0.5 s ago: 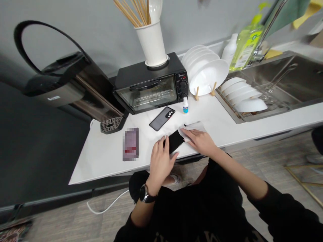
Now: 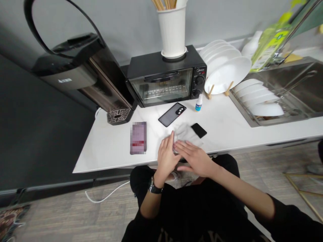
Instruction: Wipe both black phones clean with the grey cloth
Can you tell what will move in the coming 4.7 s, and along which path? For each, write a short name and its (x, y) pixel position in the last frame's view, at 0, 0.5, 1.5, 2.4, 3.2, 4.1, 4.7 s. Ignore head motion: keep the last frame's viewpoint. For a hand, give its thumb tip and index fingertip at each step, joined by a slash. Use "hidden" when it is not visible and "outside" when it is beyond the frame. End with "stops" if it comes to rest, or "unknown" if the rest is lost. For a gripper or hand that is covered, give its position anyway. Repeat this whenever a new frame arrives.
black phone with silver back: (188, 138) (185, 139) (188, 138) (193, 135) (195, 134) (194, 134) (196, 129)
grey cloth: (184, 138) (193, 135) (200, 132) (205, 130) (183, 133) (191, 134) (220, 116)
left hand: (182, 148)/(174, 130) (182, 149)/(173, 130) (185, 148)/(170, 127) (189, 146)/(184, 132) (188, 146)/(183, 134) (187, 145)/(183, 133) (185, 137)/(183, 134)
right hand: (182, 157)/(180, 139) (184, 159)/(181, 136) (190, 151)/(185, 136) (192, 147)/(188, 132) (188, 157)/(185, 135) (189, 154)/(192, 131) (212, 128)/(212, 116)

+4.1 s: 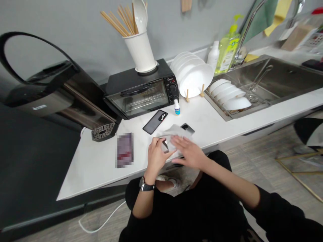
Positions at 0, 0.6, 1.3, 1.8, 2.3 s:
black phone with silver back: (178, 137) (178, 132) (168, 140) (164, 141) (164, 140)
grey cloth: (175, 137) (198, 117) stops
left hand: (173, 149)/(167, 138) (169, 142)/(167, 139) (157, 133)/(149, 126) (168, 154)/(154, 138) (164, 153)/(161, 142)
right hand: (174, 157)/(174, 135) (192, 129)/(191, 118) (168, 126)/(166, 122) (166, 125)/(163, 122) (175, 126)/(169, 122)

